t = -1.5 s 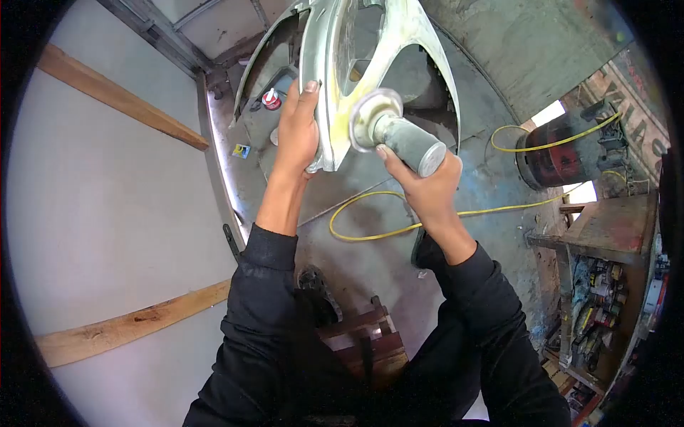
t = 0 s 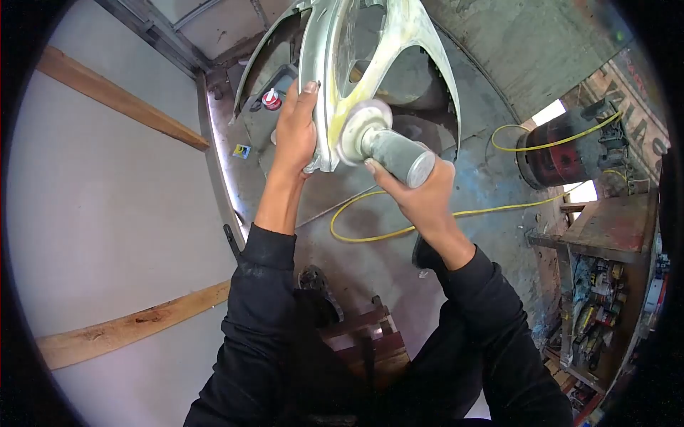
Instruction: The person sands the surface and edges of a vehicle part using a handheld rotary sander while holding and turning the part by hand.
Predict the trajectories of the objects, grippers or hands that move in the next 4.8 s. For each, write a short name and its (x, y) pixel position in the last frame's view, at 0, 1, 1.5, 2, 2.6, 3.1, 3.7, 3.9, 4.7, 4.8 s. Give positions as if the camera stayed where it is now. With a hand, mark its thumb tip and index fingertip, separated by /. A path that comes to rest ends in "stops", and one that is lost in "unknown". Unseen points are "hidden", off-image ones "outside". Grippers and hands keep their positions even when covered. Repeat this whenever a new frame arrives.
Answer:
grey handheld rotary sander: (386, 146) (385, 150) (388, 148) (385, 156) (377, 161) (376, 166) (392, 159) (399, 147) (378, 176) (388, 164)
left hand: (310, 81)/(323, 74) (312, 82)/(324, 74) (316, 83)/(328, 76) (314, 82)/(328, 76) (309, 82)/(323, 75) (307, 82)/(319, 74) (314, 81)/(326, 75) (325, 82)/(336, 75) stops
right hand: (368, 164)/(387, 148) (366, 168)/(384, 151) (370, 165)/(385, 147) (368, 174)/(382, 157) (361, 181)/(377, 164) (363, 187)/(380, 170) (376, 176)/(391, 161) (380, 163)/(395, 151) (366, 197)/(381, 175) (370, 186)/(388, 168)

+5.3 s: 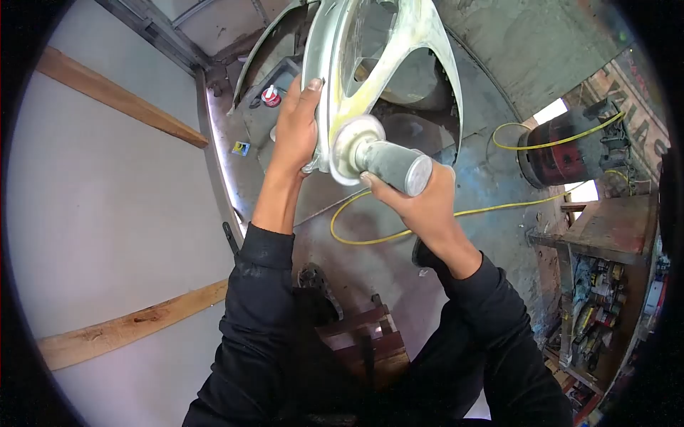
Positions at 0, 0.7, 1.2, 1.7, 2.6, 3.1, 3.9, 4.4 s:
grey handheld rotary sander: (383, 160) (372, 173) (382, 165) (395, 159) (373, 162) (399, 139) (421, 131) (429, 129)
silver car bumper: (366, 64) (362, 64) (359, 63) (362, 63) (362, 63) (377, 71) (396, 70) (403, 73)
left hand: (316, 78)/(327, 70) (312, 77)/(325, 71) (308, 76)/(320, 69) (310, 73)/(323, 70) (312, 77)/(324, 73) (325, 82)/(333, 72) (339, 88)/(343, 75) (345, 89)/(350, 77)
right hand: (363, 180)/(382, 161) (357, 192)/(375, 172) (366, 185)/(384, 166) (378, 176)/(395, 161) (358, 187)/(375, 165) (381, 156)/(398, 141) (403, 148)/(421, 135) (410, 146)/(429, 135)

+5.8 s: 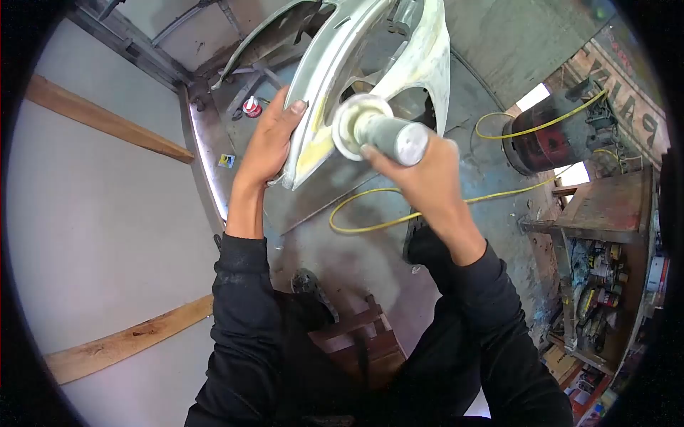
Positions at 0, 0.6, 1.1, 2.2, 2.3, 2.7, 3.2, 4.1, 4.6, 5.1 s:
grey handheld rotary sander: (382, 132) (365, 158) (342, 177) (350, 165) (354, 173) (361, 154) (385, 129) (367, 155) (376, 139) (379, 132)
left hand: (303, 98)/(310, 85) (311, 94)/(317, 82) (300, 95)/(314, 81) (299, 89)/(319, 79) (298, 89)/(318, 80) (297, 85)/(316, 78) (303, 85)/(323, 75) stops
right hand: (366, 152)/(389, 136) (352, 180)/(376, 162) (334, 200)/(356, 175) (341, 191)/(362, 170) (344, 197)/(365, 175) (348, 177)/(371, 157) (367, 148)/(386, 134) (352, 178)/(379, 160) (360, 160)/(385, 145) (361, 153)/(382, 135)

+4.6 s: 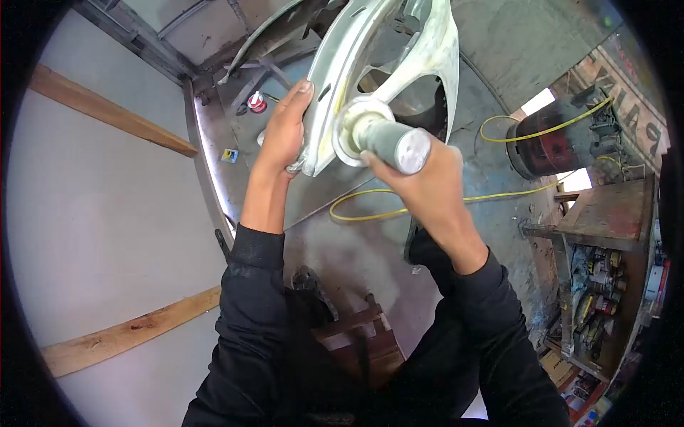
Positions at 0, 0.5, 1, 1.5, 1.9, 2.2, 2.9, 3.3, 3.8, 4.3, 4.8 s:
grey handheld rotary sander: (383, 138) (387, 131) (374, 142) (367, 150) (355, 174) (359, 167) (364, 151) (363, 156) (364, 160) (381, 142) (409, 121)
left hand: (307, 81)/(325, 76) (311, 81)/(329, 75) (312, 81)/(333, 75) (316, 80)/(334, 74) (312, 80)/(333, 75) (312, 80)/(333, 73) (313, 81)/(334, 74) (311, 81)/(333, 76) (313, 82)/(335, 79) (312, 80)/(333, 81) (351, 124)/(320, 73)
right hand: (366, 158)/(392, 144) (368, 151)/(389, 134) (354, 166)/(379, 143) (352, 173)/(375, 152) (344, 195)/(367, 173) (348, 189)/(370, 164) (348, 176)/(372, 154) (349, 179)/(372, 157) (351, 184)/(373, 161) (362, 163)/(386, 147) (393, 135)/(406, 125)

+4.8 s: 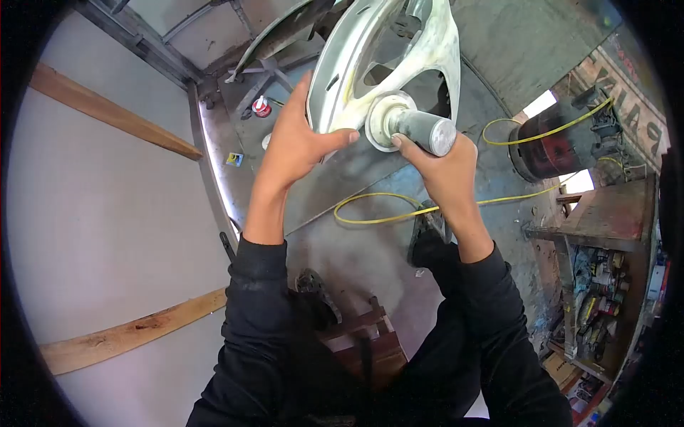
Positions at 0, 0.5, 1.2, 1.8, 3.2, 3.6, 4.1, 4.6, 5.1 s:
grey handheld rotary sander: (411, 126) (400, 147) (420, 145) (396, 164) (374, 147) stops
silver car bumper: (377, 62) (381, 58) (392, 39) (349, 48) (364, 59) (366, 61) stops
left hand: (355, 129)/(325, 79) (335, 100)/(329, 75) (321, 120)/(333, 112) (290, 119)/(304, 108) (299, 126)/(318, 117) (303, 125)/(325, 120) stops
right hand: (396, 140)/(409, 130) (387, 161)/(402, 152) (405, 158)/(417, 149) (377, 185)/(393, 165) (355, 166)/(378, 151) stops

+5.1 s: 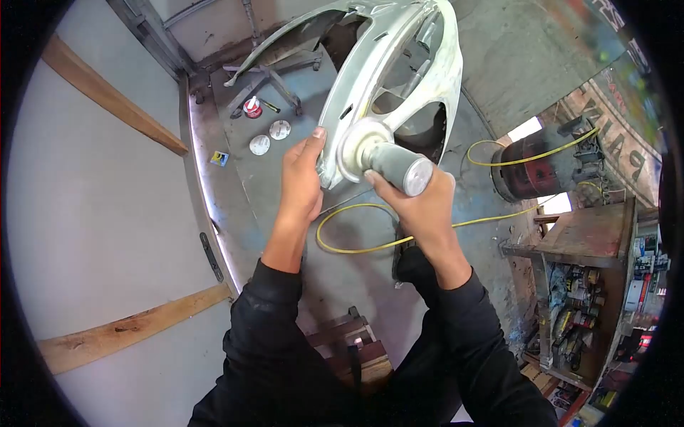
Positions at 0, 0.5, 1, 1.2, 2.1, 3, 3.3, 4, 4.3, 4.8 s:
grey handheld rotary sander: (387, 160) (384, 158) (383, 159) (369, 178) (390, 159) (380, 175) (368, 184) (382, 170) (369, 182) (371, 179)
right hand: (366, 177)/(388, 165) (364, 178)/(386, 168) (363, 178)/(386, 165) (352, 198)/(376, 181) (369, 174)/(388, 161) (361, 192)/(382, 177) (350, 202)/(375, 184) (362, 188)/(384, 175) (353, 198)/(377, 183) (357, 197)/(376, 179)

